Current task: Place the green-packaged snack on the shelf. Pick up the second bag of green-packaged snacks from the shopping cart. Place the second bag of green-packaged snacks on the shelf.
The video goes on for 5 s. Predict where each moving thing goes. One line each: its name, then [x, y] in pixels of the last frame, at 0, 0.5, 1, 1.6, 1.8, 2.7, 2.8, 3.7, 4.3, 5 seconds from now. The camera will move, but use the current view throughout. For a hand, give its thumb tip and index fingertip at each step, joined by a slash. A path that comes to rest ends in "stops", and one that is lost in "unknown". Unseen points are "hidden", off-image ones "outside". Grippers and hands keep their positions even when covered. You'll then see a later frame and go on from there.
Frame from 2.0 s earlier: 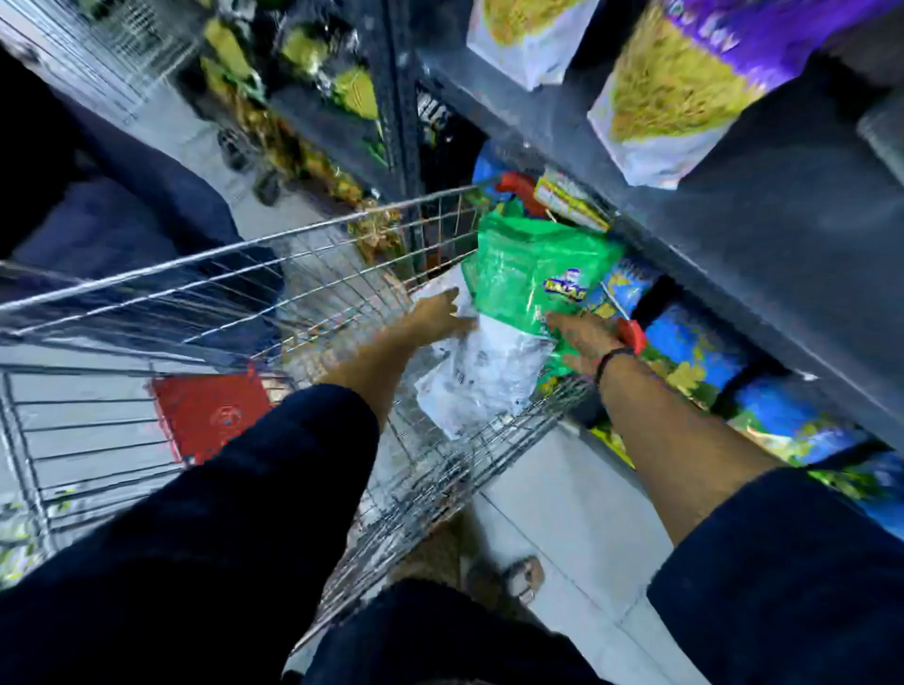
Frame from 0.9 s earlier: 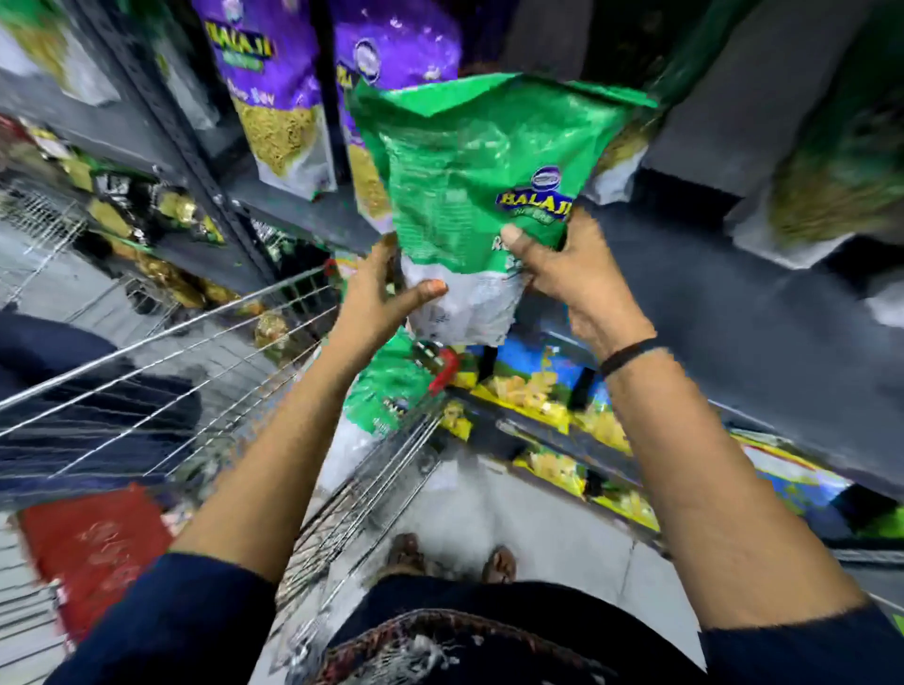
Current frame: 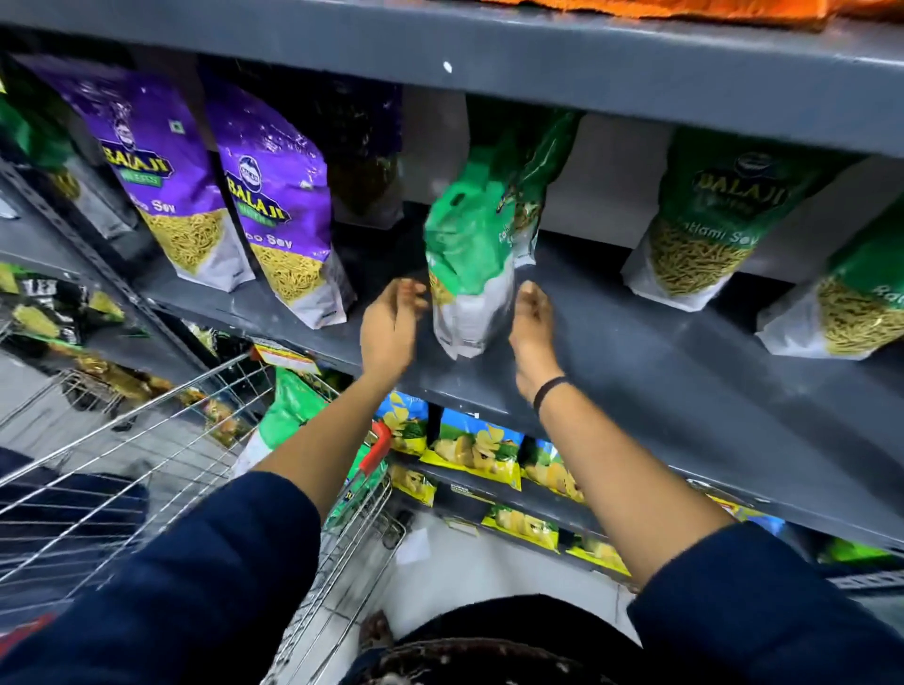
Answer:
green Balaji Ratlami Sev bag: [472, 257] [489, 222] stops
green Balaji Ratlami Sev bag: [359, 477] [359, 477] [359, 477] [322, 499] [320, 499] [401, 388] [532, 364] [713, 294] [720, 282] [793, 278]
left hand: [411, 279]/[426, 295] [456, 272]/[452, 275] [272, 379]/[289, 387] [287, 497]/[278, 497] [283, 512]/[273, 501] [373, 426]/[359, 392] [481, 401]/[466, 366] [602, 274]/[625, 300] [661, 290]/[655, 290] [312, 362]/[339, 364]
right hand: [515, 281]/[521, 287] [516, 281]/[511, 279] [414, 363]/[422, 357] [326, 476]/[313, 480] [320, 477]/[311, 481] [430, 365]/[465, 375] [551, 343]/[574, 357] [764, 309]/[749, 304] [748, 328]/[731, 321] [428, 366]/[427, 364]

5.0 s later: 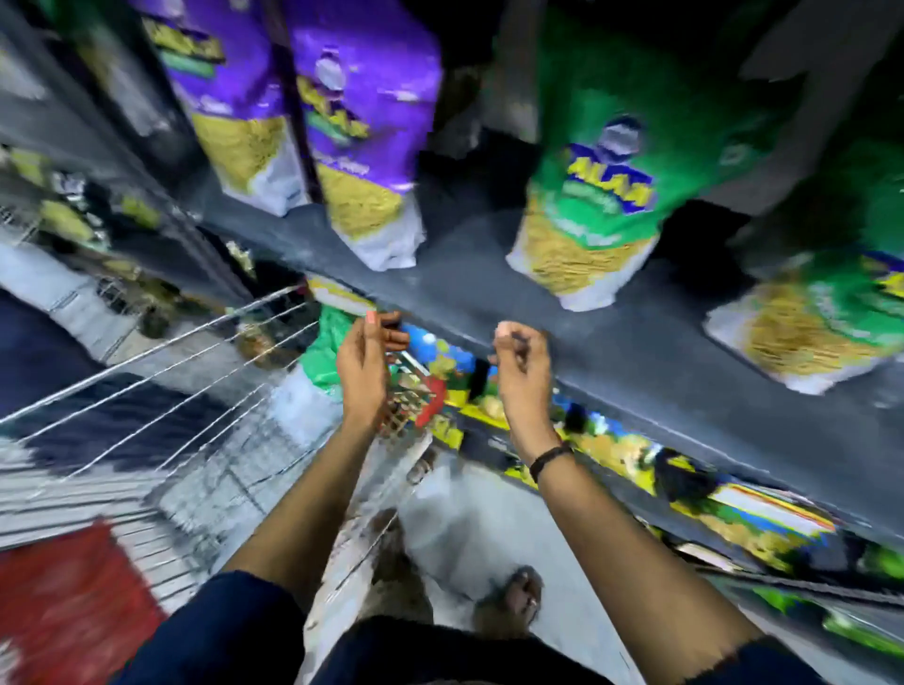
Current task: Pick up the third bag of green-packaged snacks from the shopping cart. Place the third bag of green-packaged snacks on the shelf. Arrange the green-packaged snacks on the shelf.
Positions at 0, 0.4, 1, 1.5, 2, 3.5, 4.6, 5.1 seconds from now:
green Balaji Ratlami Sev bag: [833, 290] [833, 290] [833, 290] [833, 290] [833, 290] [833, 290] [833, 290] [872, 300]
green Balaji Ratlami Sev bag: [316, 379] [322, 370] [323, 385] [310, 358] [802, 423] outside outside outside
left hand: [370, 316]/[399, 320] [273, 369]/[274, 389] [276, 397]/[278, 385] [255, 401]/[255, 376] [735, 486]/[725, 454] outside [760, 305]/[706, 313] [792, 301]/[762, 309]
right hand: [497, 333]/[496, 331] [344, 381]/[342, 380] [325, 391]/[330, 386] [345, 362]/[346, 342] outside outside [879, 431]/[884, 405] [796, 380]/[839, 342]

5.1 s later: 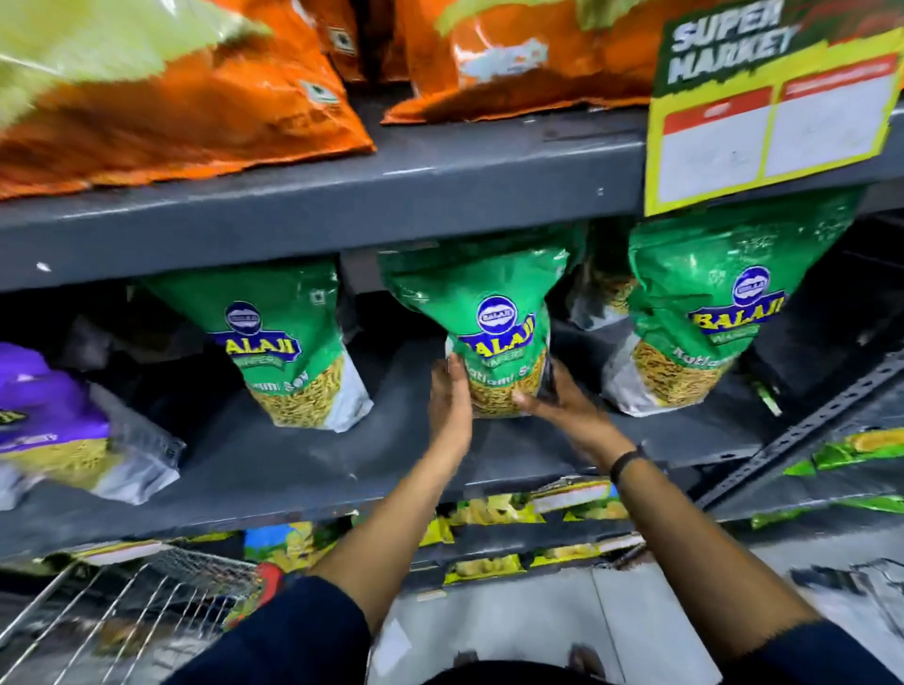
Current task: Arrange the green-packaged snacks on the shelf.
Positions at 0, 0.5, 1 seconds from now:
left hand: [456, 351]/[466, 356] [274, 451]/[276, 461] [233, 378]/[250, 378]
right hand: [508, 397]/[523, 352] [412, 450]/[438, 449] [298, 428]/[338, 366]

